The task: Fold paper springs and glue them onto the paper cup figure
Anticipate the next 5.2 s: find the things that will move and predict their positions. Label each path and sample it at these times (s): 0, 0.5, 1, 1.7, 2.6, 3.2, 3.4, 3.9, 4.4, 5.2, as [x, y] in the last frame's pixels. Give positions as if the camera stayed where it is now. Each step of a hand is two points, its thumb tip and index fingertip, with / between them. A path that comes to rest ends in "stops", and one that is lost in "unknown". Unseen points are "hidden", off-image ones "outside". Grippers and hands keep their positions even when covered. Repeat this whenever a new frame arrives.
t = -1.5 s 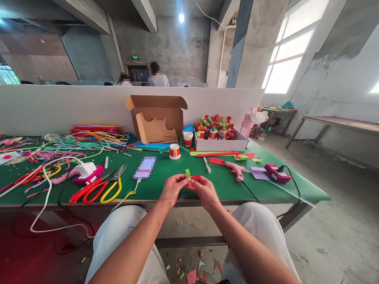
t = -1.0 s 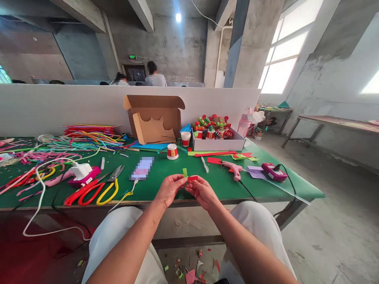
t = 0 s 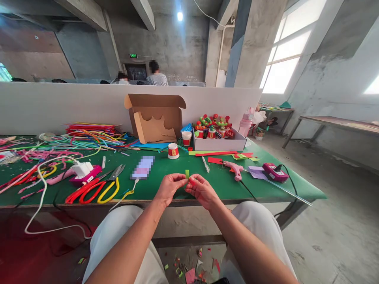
red and green folded paper spring: [188, 177] [187, 178] [187, 178] [190, 176] [189, 176] [186, 179] [186, 179] [192, 185] stops
left hand: [191, 179]/[188, 178] [193, 179]/[189, 179] [191, 180]/[189, 177] [190, 176]/[191, 179] [190, 180]/[187, 180] [189, 180]/[186, 182] [188, 180]/[186, 182] [188, 183]/[195, 185] [187, 184]/[196, 183] [195, 184]/[191, 182]
right hand: [191, 177]/[192, 180] [190, 177]/[190, 181] [189, 176]/[188, 180] [190, 175]/[189, 180] [189, 180]/[187, 179] [186, 183]/[183, 182] [186, 183]/[183, 183] [191, 182]/[188, 183] [193, 181]/[188, 181] [191, 185]/[189, 183]

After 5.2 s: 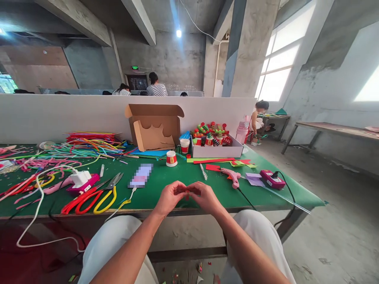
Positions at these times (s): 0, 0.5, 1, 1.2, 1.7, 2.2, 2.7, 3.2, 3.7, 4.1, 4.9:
red and green folded paper spring: [187, 192] [183, 182] [189, 184] [188, 184] [186, 185] stops
left hand: [191, 192]/[188, 190] [183, 184]/[180, 179] [191, 188]/[189, 184] [190, 188]/[188, 183] [188, 186]/[186, 184] [188, 186]/[188, 185] [188, 187]/[185, 184] [189, 186]/[186, 185] [190, 186]/[188, 184] [189, 187]/[186, 185] [188, 186]/[185, 186]
right hand: [188, 193]/[186, 191] [190, 184]/[190, 181] [188, 185]/[188, 182] [187, 185]/[188, 183] [186, 187]/[187, 187] [185, 188]/[187, 188] [186, 188]/[190, 187] [186, 187]/[190, 185] [188, 186]/[190, 184] [187, 186]/[190, 188] [186, 187]/[188, 187]

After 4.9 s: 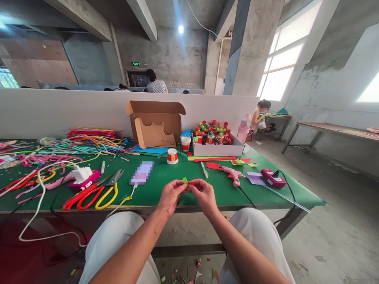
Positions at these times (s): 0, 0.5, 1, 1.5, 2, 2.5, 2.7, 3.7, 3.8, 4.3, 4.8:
left hand: [189, 183]/[186, 184] [190, 185]/[186, 184] [190, 185]/[186, 183] [191, 185]/[190, 183] [191, 184]/[189, 182] [190, 184]/[187, 184] [189, 184]/[187, 183] [187, 187]/[194, 187] [187, 188]/[194, 187] [185, 181]/[186, 181] [189, 187]/[186, 189]

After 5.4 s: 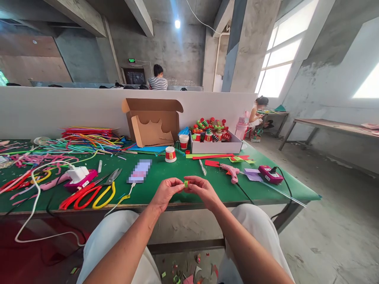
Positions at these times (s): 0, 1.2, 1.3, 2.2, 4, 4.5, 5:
red and green folded paper spring: [186, 185] [187, 186] [187, 186] [185, 183] [177, 179] stops
pink hot glue gun: [232, 170] [232, 170] [232, 170] [232, 170] hidden [206, 166] [197, 175]
left hand: [186, 185]/[184, 187] [188, 187]/[188, 184] [187, 187]/[187, 185] [188, 184]/[184, 186] [181, 178]/[175, 175] stops

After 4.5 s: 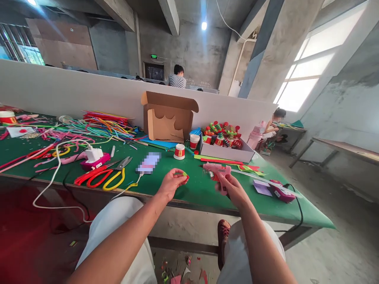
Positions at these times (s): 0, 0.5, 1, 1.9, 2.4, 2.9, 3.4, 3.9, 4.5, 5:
red and green folded paper spring: [185, 177] [185, 178] [185, 178] [185, 178] [186, 178] [186, 178] [186, 178] [185, 176] [186, 176] [192, 187]
pink hot glue gun: [219, 170] [208, 177] [207, 177] [207, 178] [207, 177] [208, 177] [208, 177] [211, 175] [219, 180] [223, 183]
left hand: [190, 177]/[183, 173] [190, 177]/[182, 174] [190, 177]/[182, 175] [191, 178]/[182, 175] [191, 178]/[183, 175] [191, 179]/[183, 175] [191, 178]/[183, 175] [188, 177]/[183, 175] [189, 178]/[184, 175] [195, 189]/[190, 185]
right hand: [218, 173]/[214, 179] [207, 181]/[206, 189] [206, 182]/[204, 185] [207, 182]/[206, 189] [208, 181]/[209, 190] [208, 182]/[210, 190] [208, 181]/[210, 190] [212, 175]/[210, 186] [216, 177]/[221, 184] [195, 188]/[196, 187]

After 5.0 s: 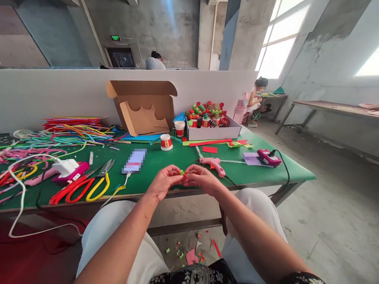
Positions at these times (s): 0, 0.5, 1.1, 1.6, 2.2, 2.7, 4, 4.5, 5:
left hand: [186, 176]/[181, 173] [189, 176]/[186, 174] [191, 177]/[189, 174] [191, 177]/[188, 174] [189, 174]/[185, 173] [184, 167]/[183, 168] [187, 172]/[185, 170] [184, 168]/[185, 167] [187, 175]/[185, 169]
right hand: [185, 176]/[187, 174] [187, 174]/[188, 174] [189, 168]/[187, 174] [188, 174]/[186, 174] [186, 174]/[184, 174] [188, 169]/[187, 167] [186, 173]/[185, 171] [191, 163]/[190, 168] [189, 171]/[189, 166]

